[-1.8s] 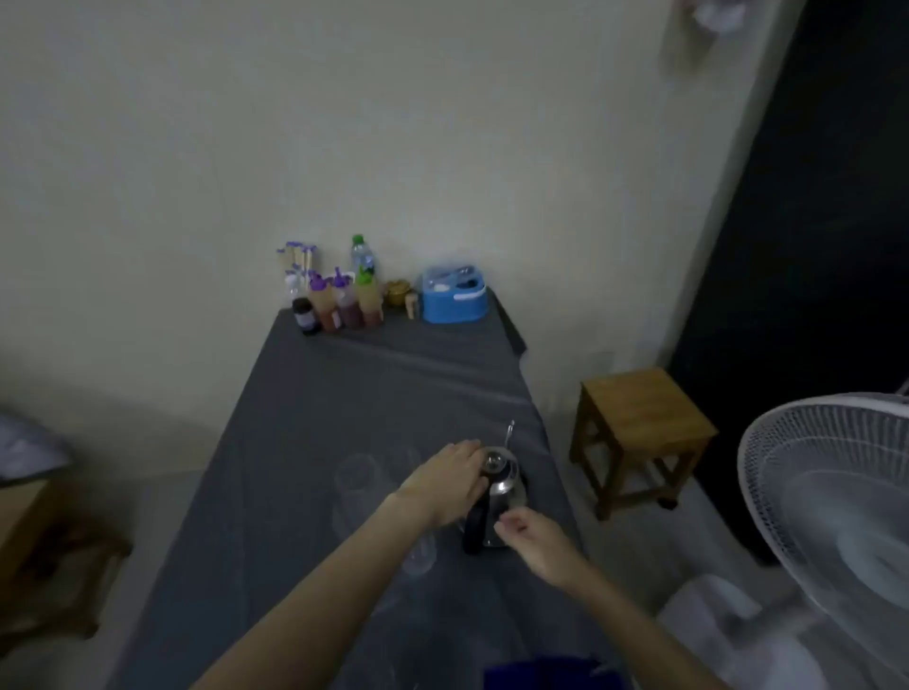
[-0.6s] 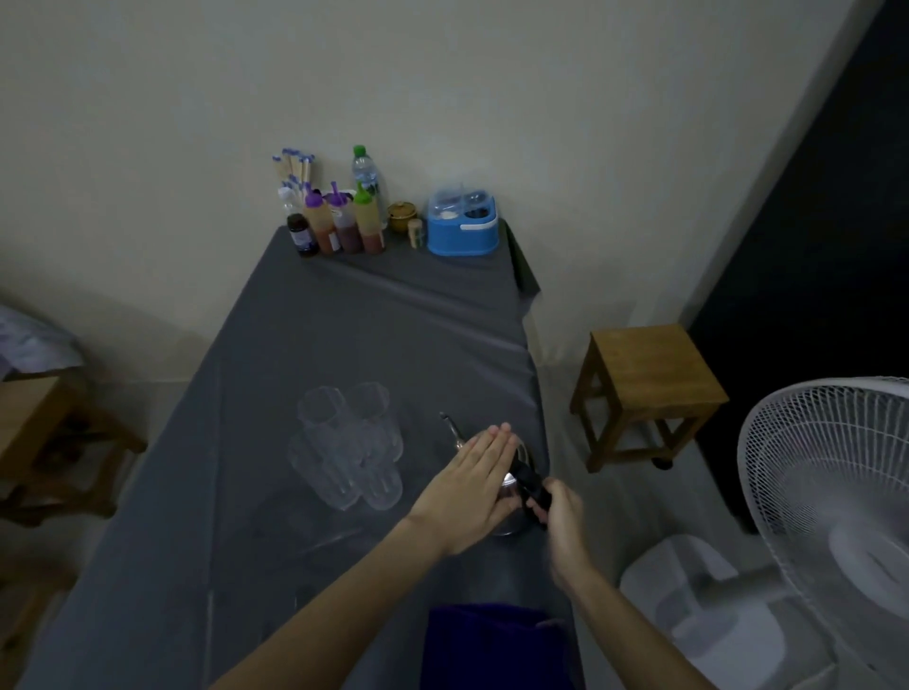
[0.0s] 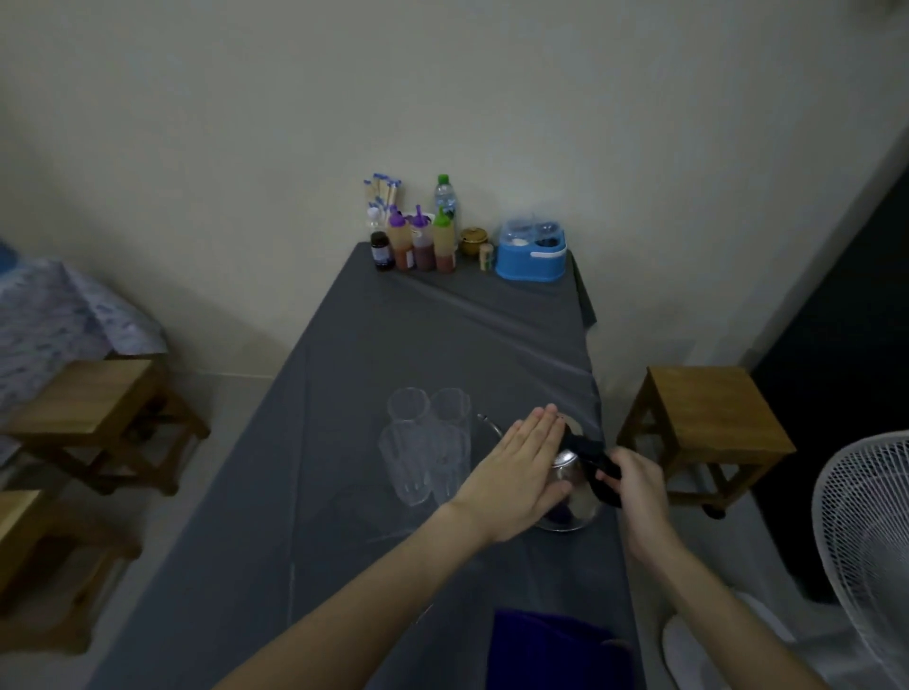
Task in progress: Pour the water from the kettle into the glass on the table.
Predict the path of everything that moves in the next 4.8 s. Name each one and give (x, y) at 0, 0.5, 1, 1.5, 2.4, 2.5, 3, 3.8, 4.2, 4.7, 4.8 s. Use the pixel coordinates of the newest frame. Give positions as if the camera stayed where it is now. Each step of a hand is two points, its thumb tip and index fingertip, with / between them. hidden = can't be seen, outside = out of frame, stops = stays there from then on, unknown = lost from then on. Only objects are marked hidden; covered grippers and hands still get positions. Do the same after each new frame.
stainless steel kettle with black handle: (562, 484) (561, 487) (562, 468) (564, 454) (563, 448) (565, 449) (567, 449) (561, 491) (524, 493) (494, 464) (496, 460)
left hand: (569, 477)/(560, 416) (551, 481)/(529, 415) (542, 465)/(514, 399) (543, 455)/(510, 391) (528, 445)/(497, 386) (528, 445)/(497, 388) (527, 440)/(499, 383) (544, 453)/(535, 395) (513, 451)/(515, 395) (463, 439)/(453, 383) (461, 437)/(450, 382)
right hand: (611, 455)/(596, 459) (593, 433)/(578, 440) (582, 405)/(569, 424) (578, 389)/(581, 421) (562, 375)/(558, 405) (561, 375)/(561, 407) (563, 371)/(564, 403) (605, 420)/(583, 426) (579, 436)/(558, 440) (522, 392)/(507, 412) (518, 389)/(508, 411)

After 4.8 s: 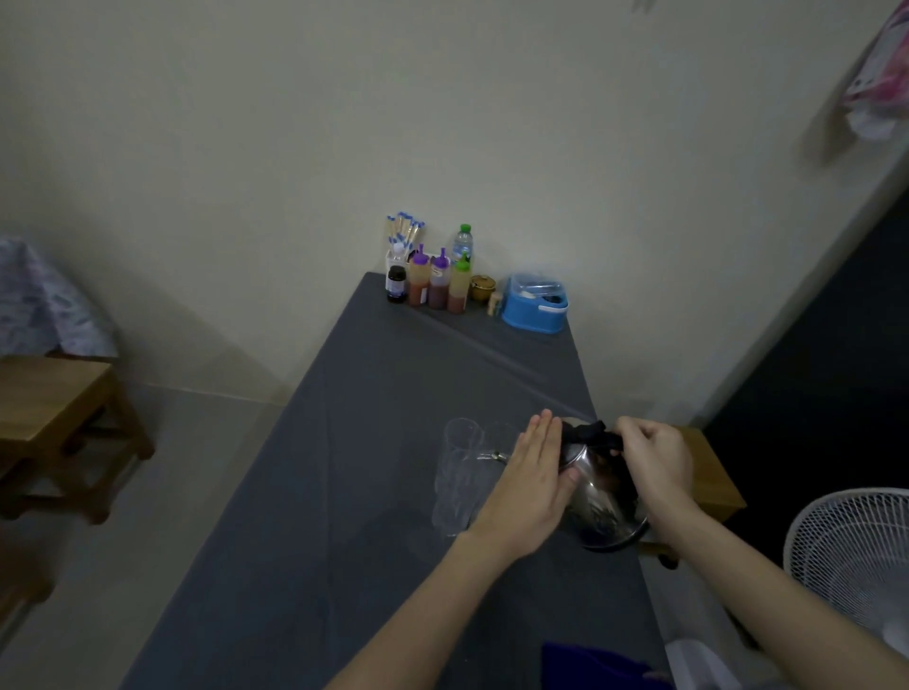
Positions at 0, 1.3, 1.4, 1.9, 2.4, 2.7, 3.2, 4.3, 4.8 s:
stainless steel kettle with black handle: (601, 488) (595, 455) (593, 451) (595, 445) (603, 446) (606, 456) (614, 485) (614, 436) (605, 420)
left hand: (575, 464)/(554, 414) (565, 454)/(535, 403) (565, 452)/(534, 400) (568, 449)/(537, 398) (572, 448)/(542, 397) (573, 454)/(546, 402) (591, 461)/(572, 411) (592, 419)/(563, 380) (585, 416)/(553, 379)
right hand: (618, 425)/(606, 444) (591, 381)/(599, 413) (592, 380)/(602, 410) (593, 377)/(606, 410) (600, 378)/(612, 410) (604, 388)/(612, 421) (632, 419)/(623, 442) (616, 381)/(615, 402) (598, 369)/(605, 390)

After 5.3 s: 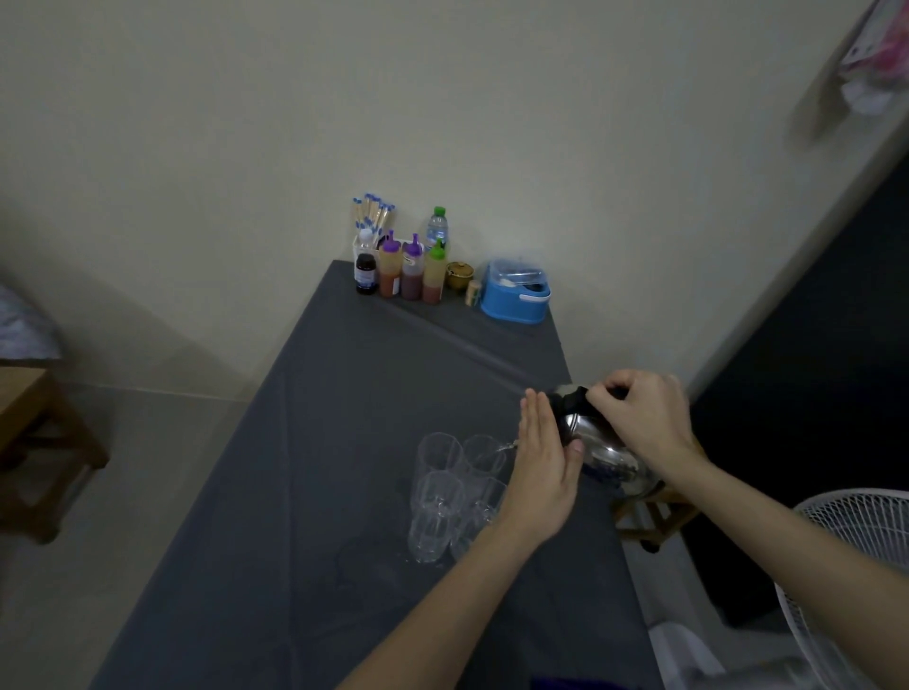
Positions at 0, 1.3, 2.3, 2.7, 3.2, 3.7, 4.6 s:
stainless steel kettle with black handle: (598, 440) (614, 444) (575, 458) (557, 444) (543, 423) (538, 411) (532, 396)
left hand: (577, 438)/(540, 391) (585, 439)/(553, 389) (542, 441)/(520, 388) (524, 438)/(492, 390) (510, 431)/(471, 385) (506, 422)/(462, 382) (498, 419)/(447, 381)
right hand: (592, 382)/(598, 404) (612, 384)/(616, 412) (583, 395)/(579, 427) (550, 383)/(549, 412) (524, 366)/(525, 390) (512, 357)/(516, 381) (486, 353)/(497, 378)

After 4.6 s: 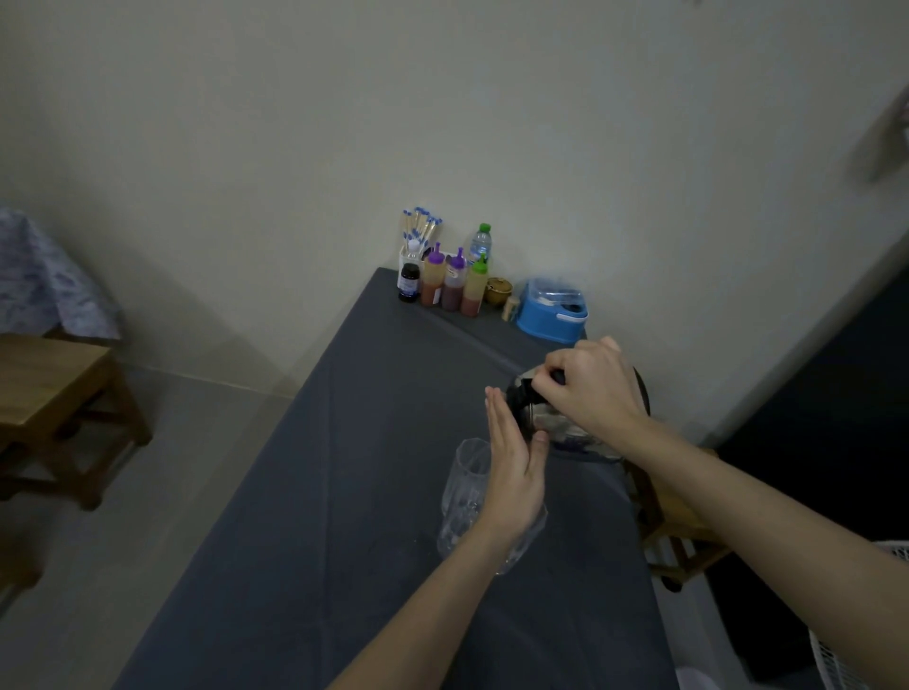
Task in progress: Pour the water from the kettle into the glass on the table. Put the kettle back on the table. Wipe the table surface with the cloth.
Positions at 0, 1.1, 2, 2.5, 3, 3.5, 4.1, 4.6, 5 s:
stainless steel kettle with black handle: (575, 410) (599, 470) (617, 537) (616, 544) (609, 537) stops
purple cloth: outside outside outside outside outside outside outside outside (484, 686)
left hand: (544, 427)/(496, 387) (576, 445)/(557, 393) (641, 523)/(644, 477) (646, 547)/(647, 497) outside/(466, 659) outside/(264, 656) outside/(258, 661) stops
right hand: (538, 363)/(546, 388) (616, 408)/(611, 437) (668, 536)/(663, 539) (664, 552)/(655, 558) outside outside outside/(587, 676) (435, 682)/(475, 627) (451, 641)/(463, 618)

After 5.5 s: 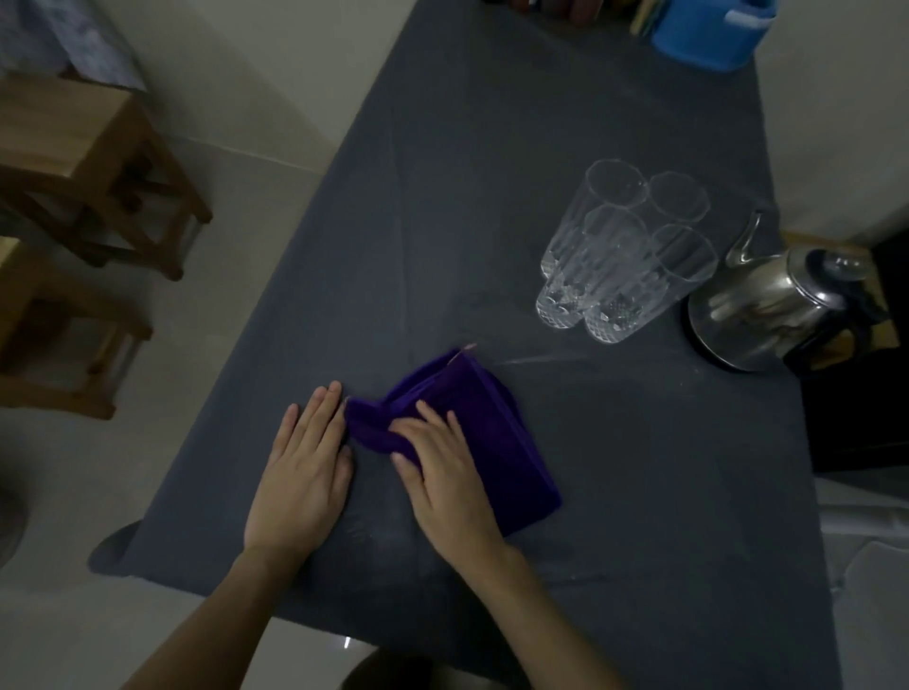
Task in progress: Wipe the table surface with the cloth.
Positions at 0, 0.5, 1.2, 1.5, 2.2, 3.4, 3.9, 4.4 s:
purple cloth: (462, 441) (597, 523) (642, 514) (506, 471) (756, 557) (652, 474) (471, 359) (468, 374)
right hand: (399, 448)/(390, 423) (592, 609)/(578, 568) (615, 513)/(626, 479) (472, 463)/(472, 431) (737, 543)/(741, 528) (626, 487)/(645, 472) (456, 362)/(449, 328) (465, 398)/(452, 364)

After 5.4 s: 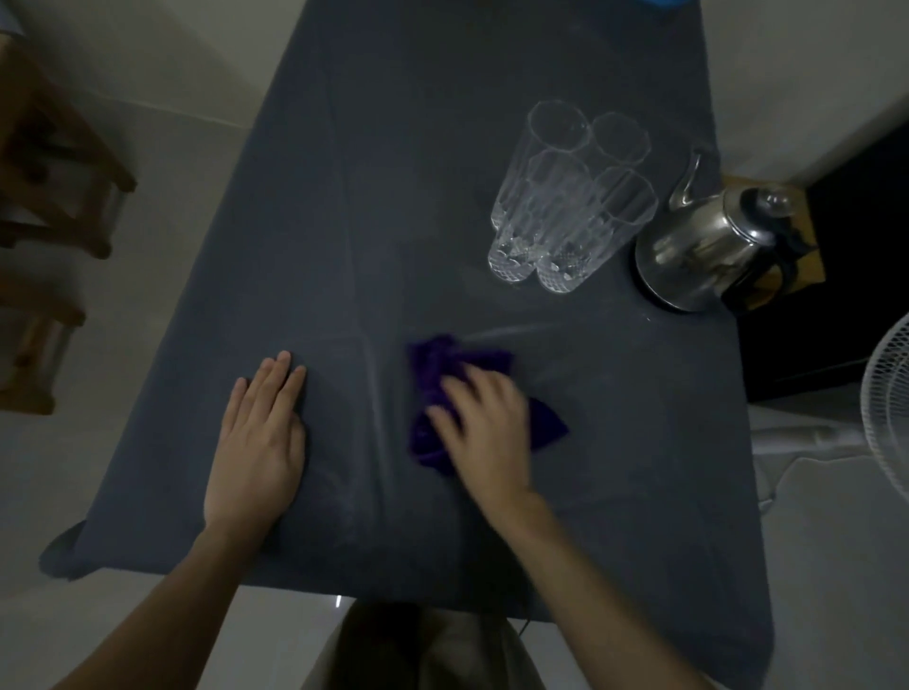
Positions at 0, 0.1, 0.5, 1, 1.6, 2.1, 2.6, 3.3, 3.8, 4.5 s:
purple cloth: (476, 405) (397, 424) (560, 449) (583, 371) (641, 348) (432, 416) (589, 419) (443, 452) (684, 463) (681, 487)
left hand: (293, 414)/(295, 369) (295, 416)/(296, 370) (296, 414)/(294, 371) (296, 415)/(296, 371) (296, 413)/(296, 371) (296, 416)/(296, 371) (297, 413)/(298, 369) (297, 415)/(295, 369) (480, 430)/(478, 387) (487, 434)/(476, 391)
right hand: (438, 405)/(450, 385) (359, 434)/(365, 397) (559, 472)/(546, 432) (564, 368)/(574, 346) (643, 362)/(651, 335) (395, 436)/(409, 404) (582, 452)/(587, 418) (436, 494)/(429, 454) (660, 470)/(675, 455) (665, 495)/(681, 475)

